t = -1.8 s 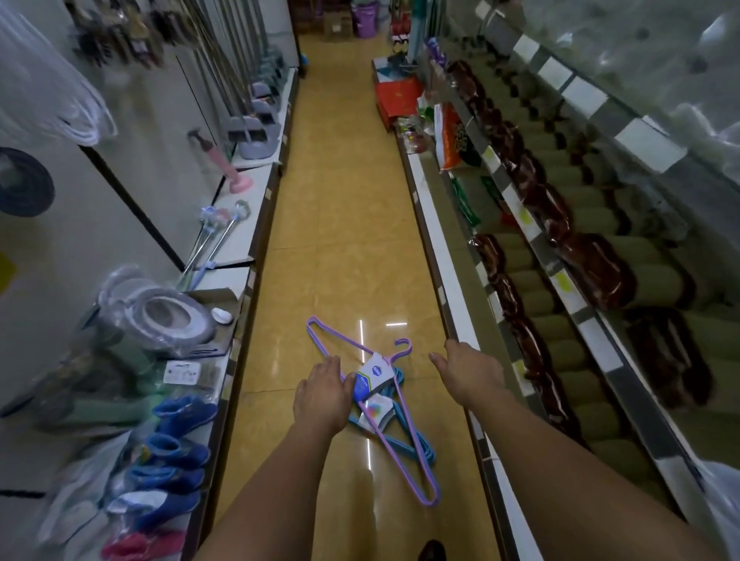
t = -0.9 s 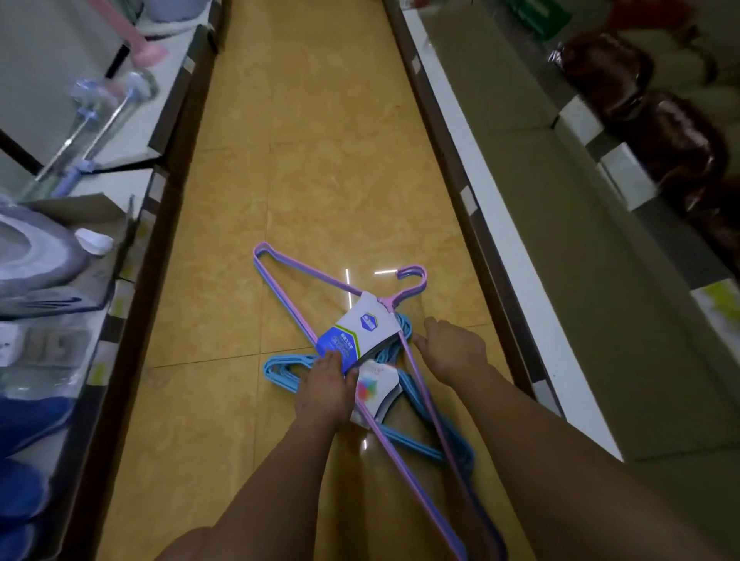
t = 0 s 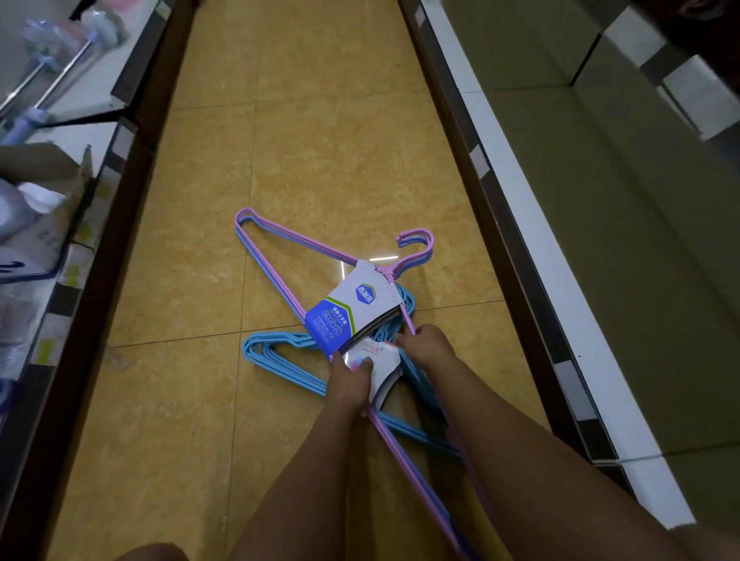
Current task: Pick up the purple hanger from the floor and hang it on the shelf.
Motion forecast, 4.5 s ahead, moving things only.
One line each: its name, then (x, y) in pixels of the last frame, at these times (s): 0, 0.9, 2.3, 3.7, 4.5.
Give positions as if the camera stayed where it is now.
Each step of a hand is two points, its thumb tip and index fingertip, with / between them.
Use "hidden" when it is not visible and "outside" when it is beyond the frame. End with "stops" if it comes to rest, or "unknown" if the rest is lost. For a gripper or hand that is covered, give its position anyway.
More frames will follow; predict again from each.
long purple hanger pack with blue-white label: (354, 308) (319, 272) hidden hidden hidden
left hand: (371, 361)/(354, 352) (305, 333)/(279, 324) unknown
right hand: (394, 336)/(406, 339) (350, 276)/(356, 290) unknown

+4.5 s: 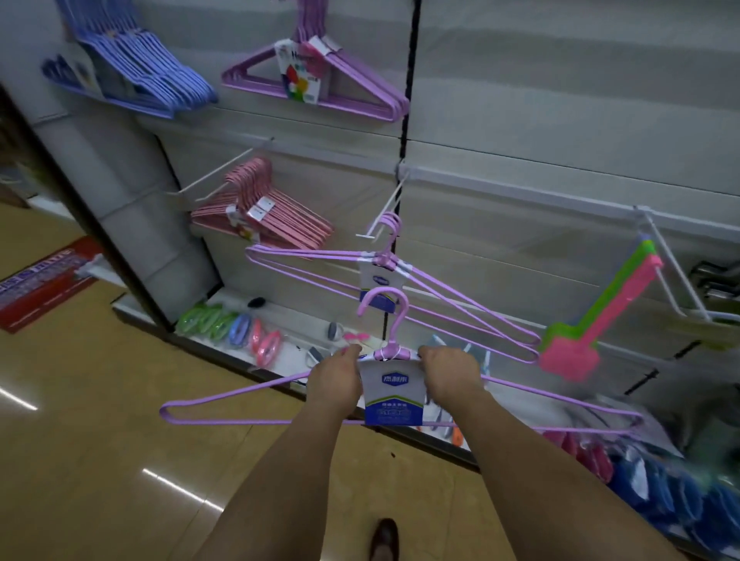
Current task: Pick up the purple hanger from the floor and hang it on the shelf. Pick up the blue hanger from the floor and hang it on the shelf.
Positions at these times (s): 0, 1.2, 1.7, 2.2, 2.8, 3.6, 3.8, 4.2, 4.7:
long purple hanger pack with blue-white label: (393, 391) (376, 270) (368, 269) (374, 258) (374, 257) (427, 296) (427, 296) hidden hidden
left hand: (350, 365)/(358, 346) (360, 264)/(374, 260) (350, 275)/(360, 265) (355, 274)/(363, 260) (370, 277)/(371, 269) (667, 497)/(657, 471) outside outside outside
right hand: (433, 363)/(427, 354) (421, 286)/(416, 281) (409, 282)/(408, 271) (407, 286)/(411, 269) (422, 294)/(434, 286) outside outside outside outside

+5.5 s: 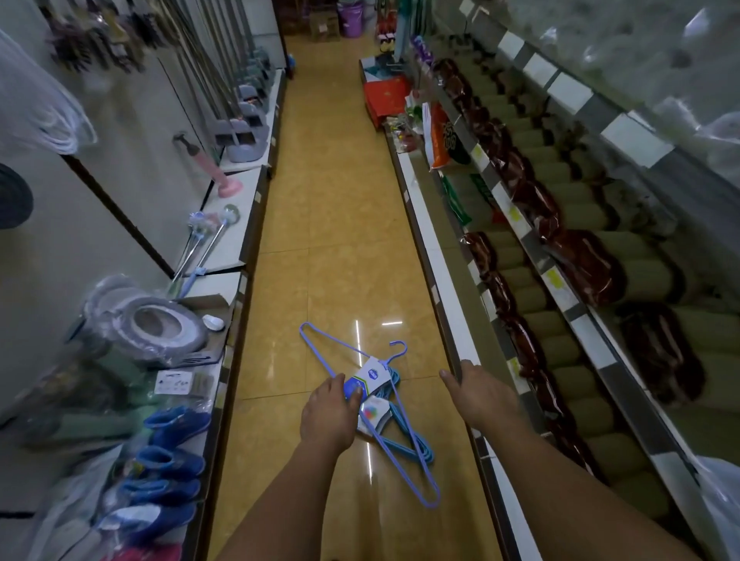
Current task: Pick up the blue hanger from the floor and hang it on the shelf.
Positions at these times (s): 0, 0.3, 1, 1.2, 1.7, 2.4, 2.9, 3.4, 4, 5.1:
long blue hanger pack with blue-white label: (368, 378) (368, 378) (368, 378) (368, 378) (365, 382) (351, 366) (317, 361) (304, 329) (233, 344) outside
left hand: (355, 384)/(341, 371) (358, 388)/(348, 378) (370, 419)/(364, 411) (375, 422)/(367, 412) (380, 422)/(369, 412) (365, 383)/(367, 388) (357, 355)/(364, 355) (257, 322)/(263, 317) (161, 347)/(176, 339) unknown
right hand: (443, 365)/(458, 369) (429, 371)/(442, 370) (402, 406)/(411, 404) (398, 413)/(408, 408) (391, 415)/(404, 411) (394, 387)/(393, 403) (371, 367)/(374, 365) (329, 298)/(328, 301) (240, 310)/(240, 292) outside

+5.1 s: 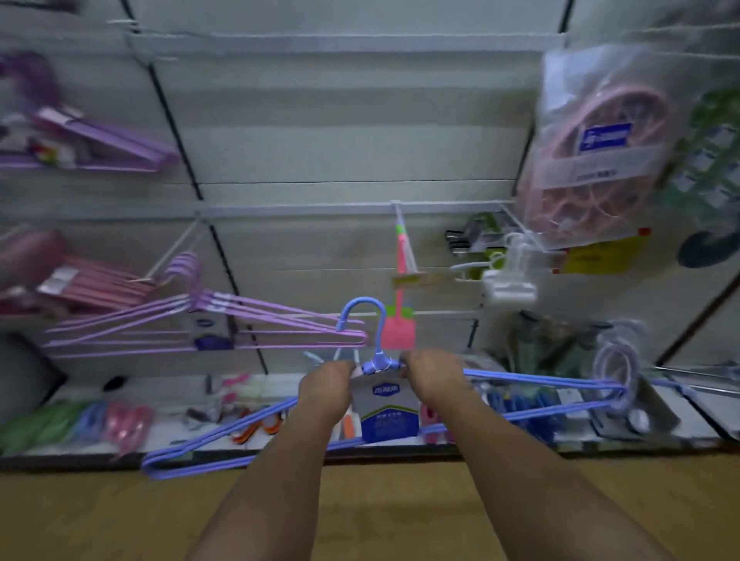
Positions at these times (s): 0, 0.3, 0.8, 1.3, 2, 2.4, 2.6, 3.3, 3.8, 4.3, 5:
long purple hanger pack with blue-white label: (209, 329) (209, 329) (209, 329) (209, 329) (209, 329) (209, 329) (209, 329) (217, 311) (207, 318) stops
long blue hanger pack with blue-white label: (386, 405) (281, 395) (211, 386) (207, 346) (185, 328) (185, 320) (190, 311) (196, 308) (190, 318) (183, 309) (159, 326)
left hand: (341, 386)/(353, 374) (237, 378)/(244, 377) (162, 368)/(181, 358) (167, 332)/(182, 328) (157, 318)/(174, 309) (163, 321)/(171, 299) (181, 318)/(189, 293) (197, 308)/(199, 290) (188, 317)/(189, 293) (192, 321)/(185, 294) (242, 353)/(257, 325)
right hand: (401, 364)/(405, 364) (304, 357)/(308, 359) (232, 347)/(241, 349) (227, 318)/(234, 321) (209, 315)/(216, 317) (206, 318)/(217, 308) (200, 315)/(217, 293) (210, 315)/(225, 282) (211, 318)/(225, 286) (220, 316)/(246, 291) (265, 383)/(308, 375)

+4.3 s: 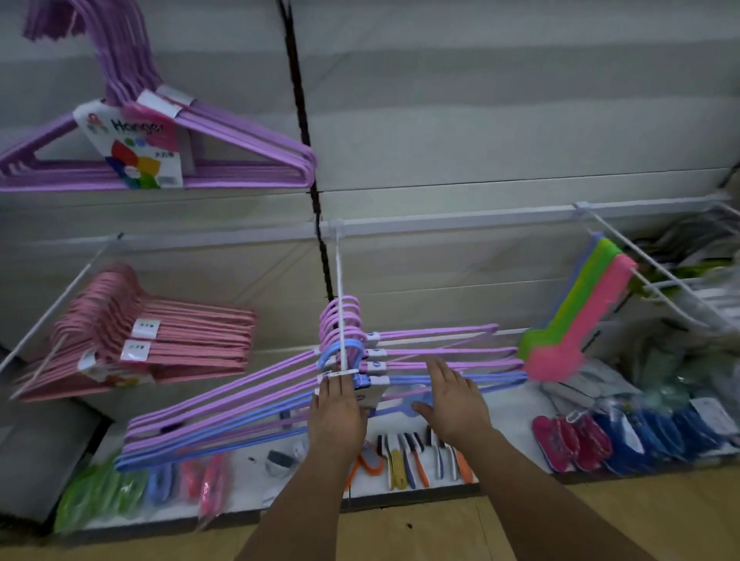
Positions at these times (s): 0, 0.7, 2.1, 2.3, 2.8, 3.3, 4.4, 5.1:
long blue hanger pack with blue-white label: (363, 391) (348, 387) stops
left hand: (365, 401)/(341, 360) (526, 483)/(511, 424) outside outside outside outside outside outside
right hand: (411, 395)/(429, 351) (626, 556)/(679, 531) unknown

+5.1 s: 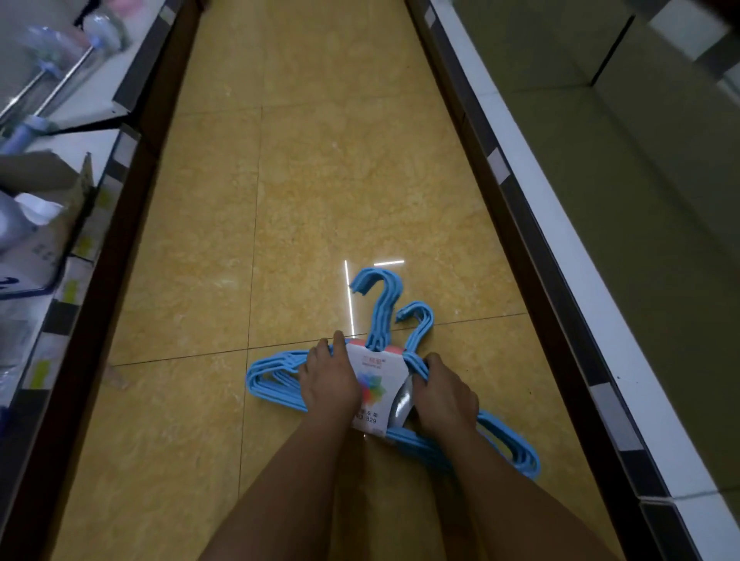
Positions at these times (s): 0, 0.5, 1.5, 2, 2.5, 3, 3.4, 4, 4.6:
sky-blue hanger bundle with rainbow flower label: (375, 387) (333, 358) hidden hidden hidden hidden hidden hidden hidden
left hand: (353, 371)/(334, 328) (251, 324)/(257, 327) unknown
right hand: (417, 366)/(422, 365) (409, 292)/(410, 290) unknown

